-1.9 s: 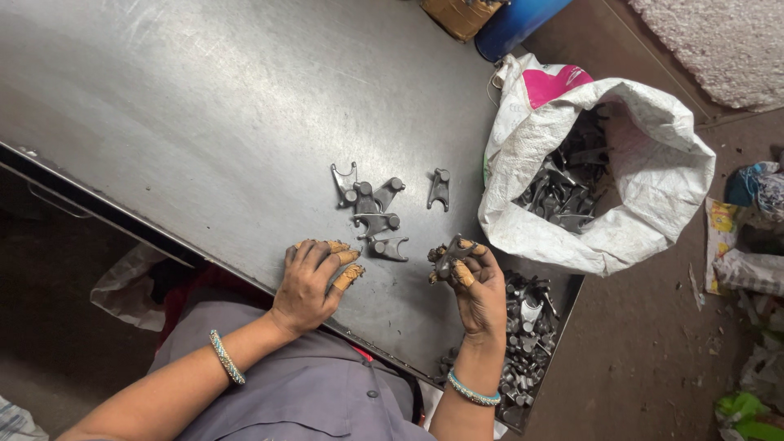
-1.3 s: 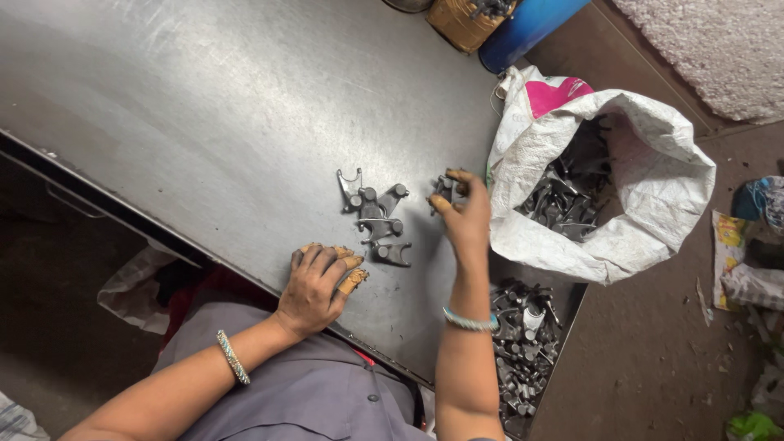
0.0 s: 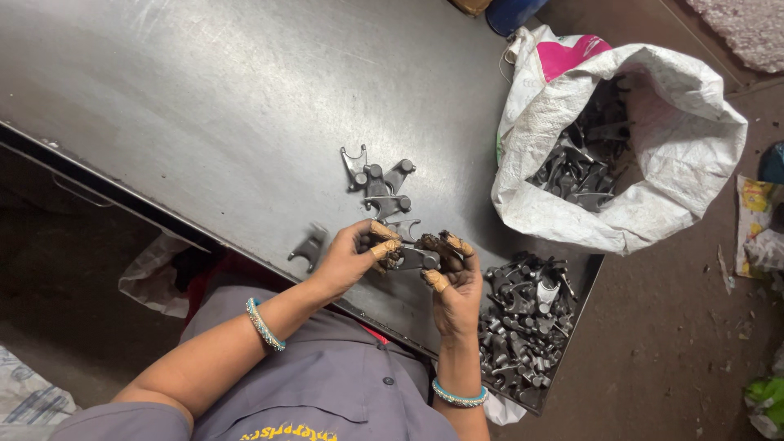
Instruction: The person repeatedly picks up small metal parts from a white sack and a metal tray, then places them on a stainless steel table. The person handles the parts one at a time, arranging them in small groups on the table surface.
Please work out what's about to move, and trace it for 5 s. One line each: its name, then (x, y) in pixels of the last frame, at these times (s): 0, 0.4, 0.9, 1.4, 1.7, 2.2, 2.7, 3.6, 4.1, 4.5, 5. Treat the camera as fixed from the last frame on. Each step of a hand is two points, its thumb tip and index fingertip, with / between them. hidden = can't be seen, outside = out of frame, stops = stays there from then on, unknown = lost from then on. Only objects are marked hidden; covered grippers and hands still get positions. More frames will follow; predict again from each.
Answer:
gray metal shift fork: (414, 257) (417, 266) (576, 374) hidden hidden hidden hidden hidden hidden hidden hidden
gray metal shift fork: (402, 229) (402, 229) (402, 229) (402, 229) (402, 229) (423, 248) (428, 257) (417, 266) (550, 326) hidden hidden
gray metal shift fork: (309, 249) (309, 249) (309, 249) (309, 249) (309, 249) (341, 212) (364, 209) stops
gray metal shift fork: hidden hidden hidden (365, 168) (365, 168) (318, 156) (344, 156) stops
gray metal shift fork: hidden hidden hidden hidden hidden hidden hidden (234, 166) (234, 166) (265, 172) (302, 179)
left hand: (395, 244)/(400, 236) (395, 251)/(401, 247) (362, 268)/(363, 247) (343, 264)/(336, 207) (323, 276)/(326, 184) (335, 226)/(310, 148) (398, 245)/(401, 230) (395, 266)/(398, 262) (307, 203)/(285, 171) unknown
right hand: (428, 274)/(450, 242) (430, 279)/(448, 249) (563, 349)/(572, 364) (590, 362)/(598, 369) (409, 263)/(415, 236) (420, 262)/(437, 244) (447, 267)/(455, 239) (414, 270)/(434, 259) (519, 304)/(550, 318) (609, 435)/outside (409, 242)/(423, 210)

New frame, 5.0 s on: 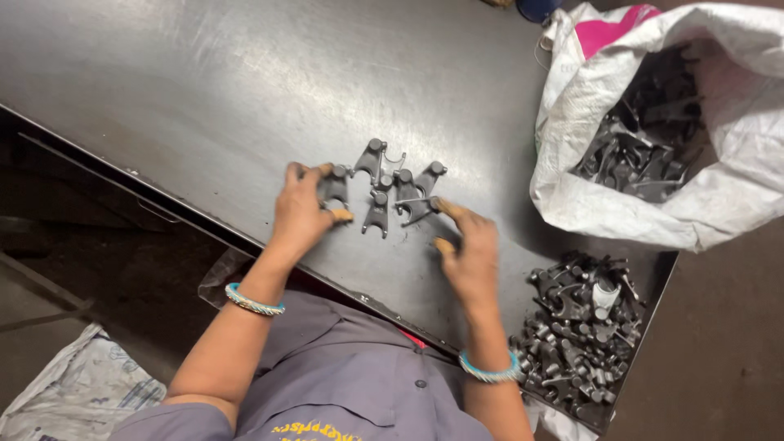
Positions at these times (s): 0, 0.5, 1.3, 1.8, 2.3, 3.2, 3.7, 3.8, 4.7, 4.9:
gray metal shift fork: (419, 208) (440, 237) hidden hidden hidden hidden hidden hidden hidden hidden
gray metal shift fork: (429, 178) (429, 178) (440, 154) (461, 210) (461, 237) (473, 265) (668, 115) hidden hidden hidden
gray metal shift fork: (405, 189) (405, 189) (405, 189) (405, 189) (405, 189) (405, 189) (405, 189) (453, 200) (460, 267) (455, 262)
gray metal shift fork: (370, 159) (370, 159) (348, 138) (415, 203) stops
gray metal shift fork: (336, 186) (364, 196) (392, 211) (411, 222) stops
gray metal shift fork: hidden outside outside outside (289, 24) (395, 190) (387, 182) (387, 182) (411, 197) (411, 197)
gray metal shift fork: hidden hidden hidden hidden hidden hidden (371, 205) (374, 206) (392, 217) (392, 217)
left hand: (350, 216)/(326, 167) (370, 229)/(348, 185) (399, 185)/(385, 161) (238, 2)/outside outside (407, 189)/(404, 166) (393, 211)/(364, 157) (395, 216)/(365, 157) (444, 262)/(448, 245) (435, 251)/(439, 241)
right hand: (442, 243)/(454, 209) (441, 246)/(455, 220) (451, 161)/(444, 136) (464, 217)/(474, 194) (447, 251)/(477, 220) (486, 278)/(474, 265) (463, 207)/(478, 172) (443, 210)/(453, 175) (485, 276)/(493, 239) (481, 271)/(484, 247)

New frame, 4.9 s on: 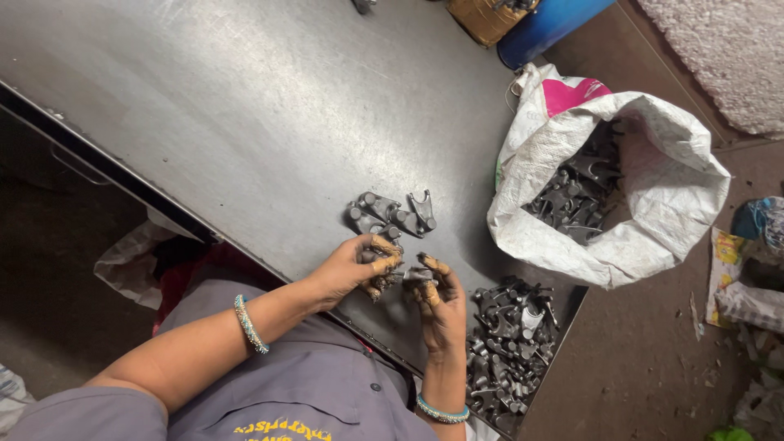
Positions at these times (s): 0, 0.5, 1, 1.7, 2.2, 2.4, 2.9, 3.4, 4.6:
gray metal shift fork: (381, 237) (381, 237) (378, 268) (408, 274) (495, 241) hidden hidden hidden hidden
gray metal shift fork: (408, 220) (408, 220) (408, 220) (408, 220) (408, 220) (408, 220) (408, 220) (408, 220) (424, 219)
gray metal shift fork: (386, 238) (386, 238) (386, 238) (386, 238) (386, 238) (386, 238) (389, 267) (413, 278) hidden
shiny metal shift fork: (364, 6) (364, 6) (364, 6) (364, 6) (364, 6) (364, 6) (364, 6) (364, 6) outside
gray metal shift fork: hidden (217, 38) (217, 38) (217, 38) (217, 38) (217, 38) (246, 77) (342, 200) (330, 213)
left hand: (391, 262)/(395, 253) (383, 243)/(380, 230) (346, 236)/(348, 204) (391, 259)/(392, 251) (345, 190)/(334, 165) (274, 110)/(247, 57) (279, 99)/(247, 56) (346, 222)/(345, 189) outside
right hand: (429, 287)/(434, 264) (432, 283)/(428, 278) (382, 274)/(402, 250) (436, 282)/(422, 278) (492, 269)/(482, 253) (399, 252)/(416, 228) (382, 282)/(402, 257) (418, 288)/(419, 270) (407, 261)/(424, 240)

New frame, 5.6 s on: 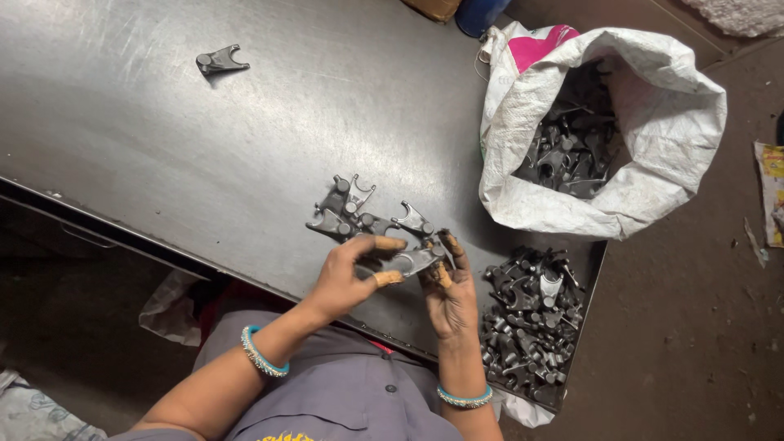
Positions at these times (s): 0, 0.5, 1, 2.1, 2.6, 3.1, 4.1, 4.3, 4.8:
shiny metal shift fork: (414, 220) (414, 220) (414, 220) (442, 256) (561, 163) hidden hidden hidden hidden
gray metal shift fork: (377, 225) (377, 225) (377, 225) (377, 225) (377, 225) (413, 246) (415, 259) (408, 261) (586, 147)
gray metal shift fork: (222, 60) (222, 60) (222, 60) (261, 128) (299, 181) (306, 185) (341, 202) stops
gray metal shift fork: hidden hidden (184, 135) (249, 159) (306, 212) (323, 219) (347, 226) stops
left hand: (395, 273)/(397, 246) (383, 271)/(390, 272) (317, 211)/(287, 177) (266, 181)/(279, 110) (303, 236)/(318, 169) (334, 244)/(326, 178) (389, 256)/(394, 255) (384, 251)/(390, 252) (265, 157)/(212, 85)
right hand: (439, 269)/(449, 239) (412, 269)/(428, 250) (517, 209)/(529, 191) (453, 266)/(450, 253) (466, 226)/(469, 202) (403, 254)/(405, 232) (436, 270)/(436, 252) (430, 267)/(419, 263) (428, 253)/(438, 224)

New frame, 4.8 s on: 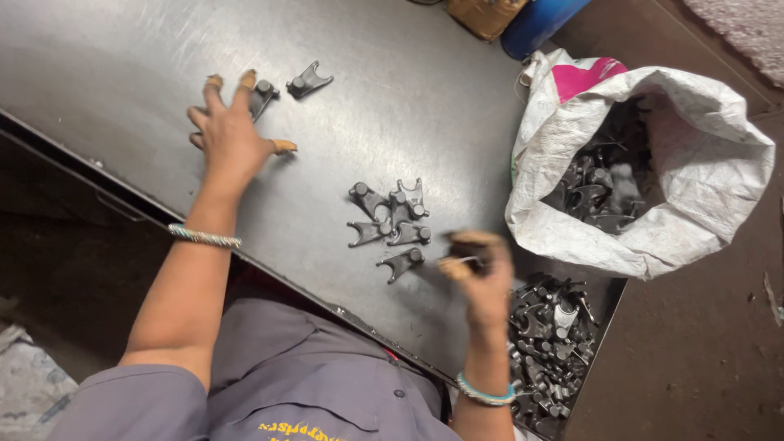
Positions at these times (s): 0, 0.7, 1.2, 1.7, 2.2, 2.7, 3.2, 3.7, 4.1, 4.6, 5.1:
gray metal shift fork: (402, 262) (428, 282) (443, 289) hidden hidden hidden hidden hidden hidden hidden hidden
gray metal shift fork: (409, 234) (409, 234) (409, 234) (412, 235) (434, 269) (431, 277) (418, 273) (381, 264) (209, 265) hidden hidden
gray metal shift fork: (369, 230) (369, 230) (369, 230) (370, 235) (391, 239) (401, 241) (409, 242) (409, 242) (409, 236) (411, 246) (410, 264)
gray metal shift fork: (260, 98) (316, 130) (353, 151) (367, 186) stops
left hand: (299, 153)/(259, 78) (345, 154)/(350, 74) (356, 189)/(368, 153) (363, 261)/(365, 209) (390, 266)/(390, 224) (415, 271)/(423, 249) (405, 266)/(408, 254) (364, 256)/(366, 253) (204, 264)/(192, 260) (172, 278)/(154, 273) (296, 214)/(284, 193)
right hand: (447, 268)/(461, 241) (424, 297)/(449, 274) (453, 298)/(440, 282) (426, 248)/(441, 221) (440, 282)/(458, 269) (448, 294)/(442, 274) (440, 290)/(423, 278) (406, 277)/(412, 259) (409, 254)/(406, 221) (400, 262)/(414, 233) (414, 279)/(427, 266)

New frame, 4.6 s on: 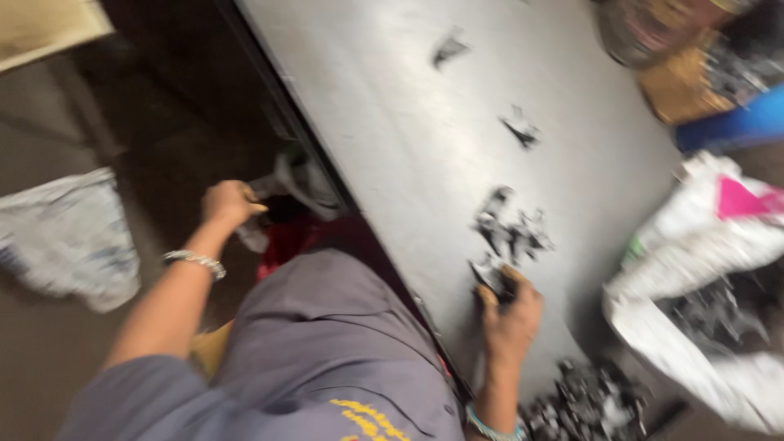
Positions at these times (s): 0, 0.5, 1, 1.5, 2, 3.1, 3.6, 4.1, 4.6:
gray metal shift fork: (494, 279) (489, 296) (488, 310) (489, 312) outside hidden hidden hidden hidden
shiny metal shift fork: (521, 127) (521, 127) (521, 127) (521, 127) (521, 127) (519, 195) (526, 201) (526, 201) hidden
gray metal shift fork: (448, 49) (448, 49) (448, 49) (448, 49) hidden (493, 188) (496, 179) (496, 179) hidden
gray metal shift fork: outside outside outside outside outside outside outside (531, 87) (525, 223)
left hand: (273, 202)/(260, 191) (431, 205)/(427, 182) (479, 288)/(482, 282) (495, 289)/(499, 278) (532, 208)/(561, 160) (518, 197)/(529, 178) outside (569, 100)/(535, 73) (507, 234)/(522, 195)
right hand: (480, 289)/(507, 271) (491, 312)/(507, 307) (509, 328)/(493, 317) (508, 331)/(497, 320) outside (494, 274)/(540, 246) (491, 253)/(528, 213) (494, 248)/(529, 213) (484, 296)/(517, 265)

